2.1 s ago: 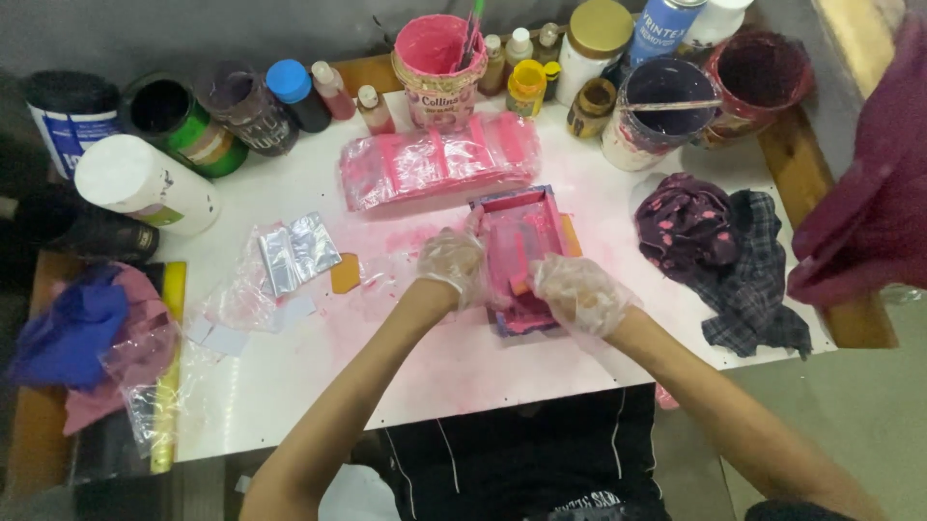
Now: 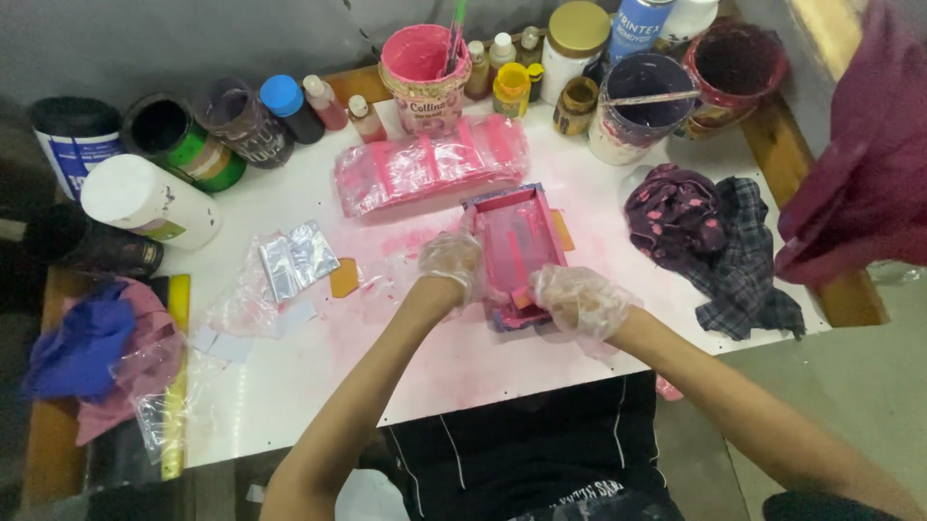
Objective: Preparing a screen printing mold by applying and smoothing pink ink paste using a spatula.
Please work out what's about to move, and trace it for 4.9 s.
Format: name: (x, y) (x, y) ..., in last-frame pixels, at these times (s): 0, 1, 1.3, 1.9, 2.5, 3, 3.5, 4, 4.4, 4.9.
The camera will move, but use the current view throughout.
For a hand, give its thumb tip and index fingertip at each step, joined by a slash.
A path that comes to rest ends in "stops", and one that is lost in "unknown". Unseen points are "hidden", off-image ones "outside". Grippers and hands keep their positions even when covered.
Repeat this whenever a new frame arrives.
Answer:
pink-inked screen printing frame: (519, 258) (520, 260) (520, 258) (564, 243) (522, 261) (480, 278) stops
small orange squeegee spatula: (527, 297) (499, 199) (499, 199) (542, 177) (501, 194) (459, 217) (462, 216) (460, 210) (460, 213) (452, 215)
left hand: (510, 312)/(484, 214) (507, 308)/(480, 218) (480, 279)/(458, 226) (464, 295)/(447, 247) (426, 275)/(419, 250) (449, 284)/(432, 275) (467, 288)/(448, 280) (461, 286)/(443, 277) (447, 284)/(436, 271) (469, 320)/(427, 227)
right hand: (531, 307)/(527, 296) (541, 253)/(543, 250) (541, 275)/(547, 267) (598, 243)/(613, 230) (558, 260)/(573, 243) (508, 273)/(522, 259) (510, 273)/(524, 262) (505, 271)/(518, 264) (507, 273)/(522, 266) (463, 213)/(462, 201)

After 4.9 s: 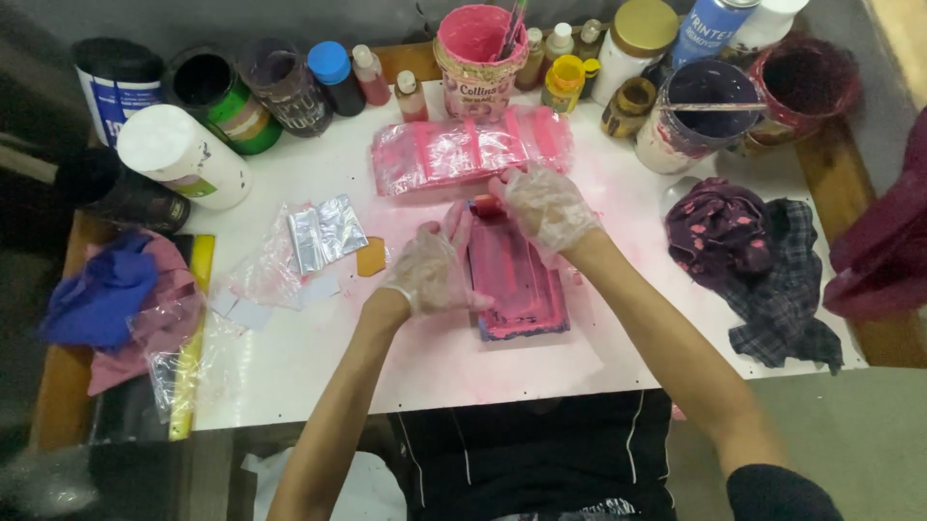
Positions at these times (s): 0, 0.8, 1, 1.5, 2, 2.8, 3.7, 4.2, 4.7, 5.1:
small orange squeegee spatula: (491, 205) (517, 266) (521, 218) (500, 224) (510, 298) (499, 264) (498, 259) (512, 240) (494, 204) (497, 202)
right hand: (501, 206)/(500, 193) (518, 271)/(522, 261) (513, 250)/(512, 234) (491, 249)/(488, 237) (510, 301)/(503, 292) (503, 283)/(496, 282) (484, 296)/(496, 288) (510, 255)/(515, 250) (502, 185)/(512, 178) (540, 274)/(552, 269)

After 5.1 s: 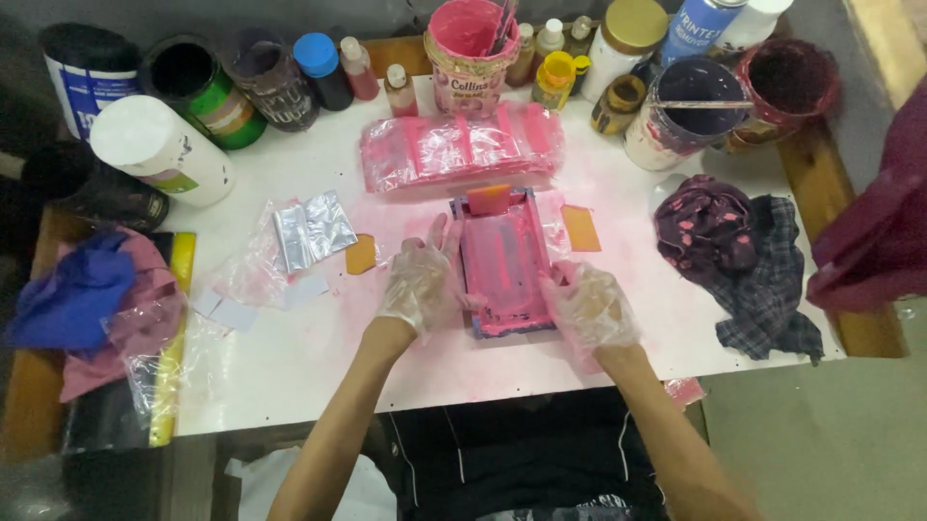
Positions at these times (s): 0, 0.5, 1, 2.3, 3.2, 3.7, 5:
pink-inked screen printing frame: (505, 265) (504, 263) (591, 209) (453, 273) (452, 272) stops
small orange squeegee spatula: (490, 200) (487, 200) (587, 135) (436, 207) (431, 206) (427, 203) (419, 200)
left hand: (485, 311)/(456, 224) (433, 283)/(428, 255) (431, 292)/(414, 255) (436, 303)/(417, 297) (434, 304)/(418, 295) (430, 304)/(414, 296) (437, 269)/(409, 225)
right hand: (531, 272)/(543, 267) (540, 268)/(556, 261) (619, 230)/(636, 226) (497, 285)/(506, 272) (493, 293)/(497, 281) (481, 295)/(485, 282) (449, 185)/(441, 188)

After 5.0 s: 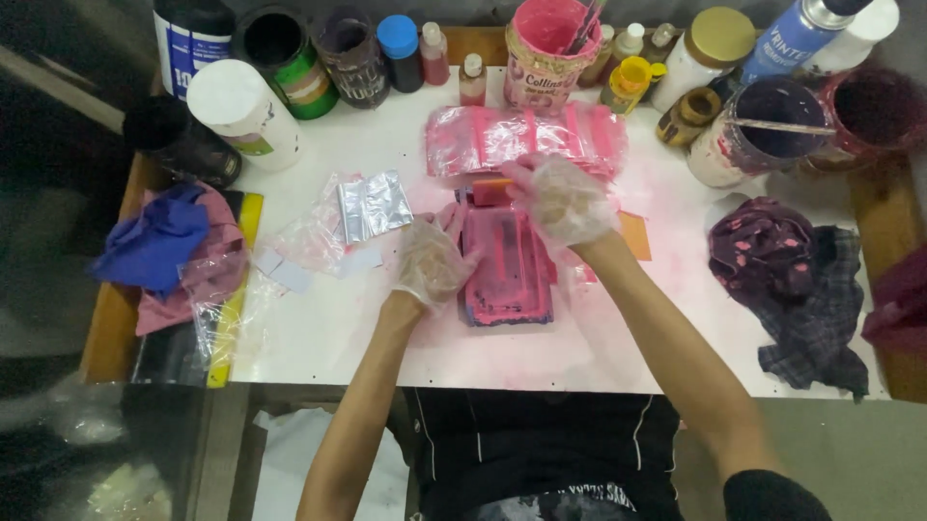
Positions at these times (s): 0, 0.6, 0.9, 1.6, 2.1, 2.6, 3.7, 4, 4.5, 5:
small orange squeegee spatula: (492, 191) (488, 205) (499, 281) (497, 260) (495, 249) (496, 262) (505, 260) (510, 273) (491, 222) (506, 268)
left hand: (489, 259)/(465, 213) (488, 302)/(469, 209) (483, 304)/(473, 208) (484, 310)/(474, 210) (485, 303)/(474, 205) (483, 309)/(473, 210) (484, 314)/(472, 212) (483, 309)/(474, 204) (471, 275)/(486, 210) (476, 311)/(477, 209)
right hand: (515, 179)/(506, 180) (499, 202)/(494, 192) (522, 253)/(518, 244) (512, 244)/(511, 238) (512, 235)/(511, 231) (507, 245)/(508, 244) (517, 257)/(521, 258) (529, 280)/(534, 280) (491, 226)/(499, 228) (512, 258)/(511, 264)

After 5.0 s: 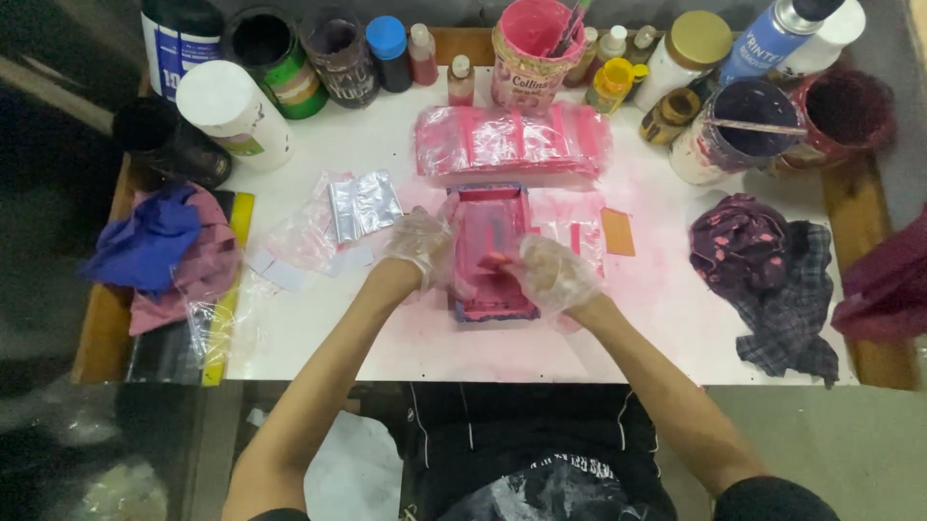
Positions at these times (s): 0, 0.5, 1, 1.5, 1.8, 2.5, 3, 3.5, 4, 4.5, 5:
pink-inked screen printing frame: (491, 253) (493, 253) (494, 254) (497, 256) (495, 256) (495, 254) (496, 254) (482, 249) (383, 255) (436, 252) (448, 250)
small orange squeegee spatula: (497, 263) (482, 213) (493, 290) (492, 202) (488, 188) (494, 189) (492, 189) (478, 182) (358, 190) (423, 182) (444, 187)
left hand: (468, 305)/(468, 207) (453, 291)/(473, 207) (473, 307)/(468, 207) (467, 304)/(468, 207) (468, 305)/(467, 209) (477, 296)/(459, 224) (485, 244)/(459, 241) (464, 231)/(451, 236) (366, 249)/(358, 252) (409, 237)/(399, 233) (426, 233)/(412, 236)
right hand: (503, 253)/(501, 260) (476, 228)/(478, 211) (497, 271)/(502, 249) (494, 191)/(501, 168) (492, 184)/(499, 159) (622, 207)/(599, 173) (616, 213)/(583, 172) (604, 221)/(578, 172) (605, 225)/(574, 173) (614, 218)/(574, 175) (608, 220)/(565, 179)

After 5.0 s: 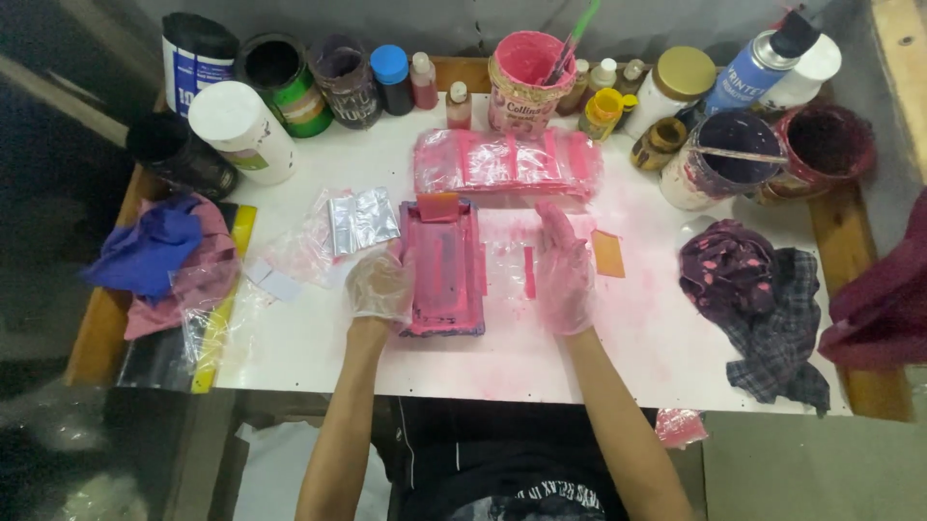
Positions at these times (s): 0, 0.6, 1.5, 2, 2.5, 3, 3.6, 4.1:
pink-inked screen printing frame: (440, 268) (381, 255) (444, 270) (445, 271) (435, 273) (435, 271) (443, 272) (444, 275)
small orange squeegee spatula: (437, 207) (361, 191) (442, 209) (443, 210) (442, 209) (443, 233) (448, 220) (458, 314)
left hand: (419, 250)/(406, 254) (355, 248)/(347, 251) (423, 254)/(412, 250) (426, 248)/(410, 260) (418, 298)/(414, 225) (414, 321)/(415, 230) (421, 323)/(420, 228) (422, 325)/(423, 233)
right hand: (593, 241)/(553, 201) (589, 240)/(552, 203) (580, 239)/(547, 206) (524, 227)/(519, 205) (459, 182)/(464, 173) (499, 209)/(510, 206) (537, 221)/(546, 230) (515, 293)/(504, 305)

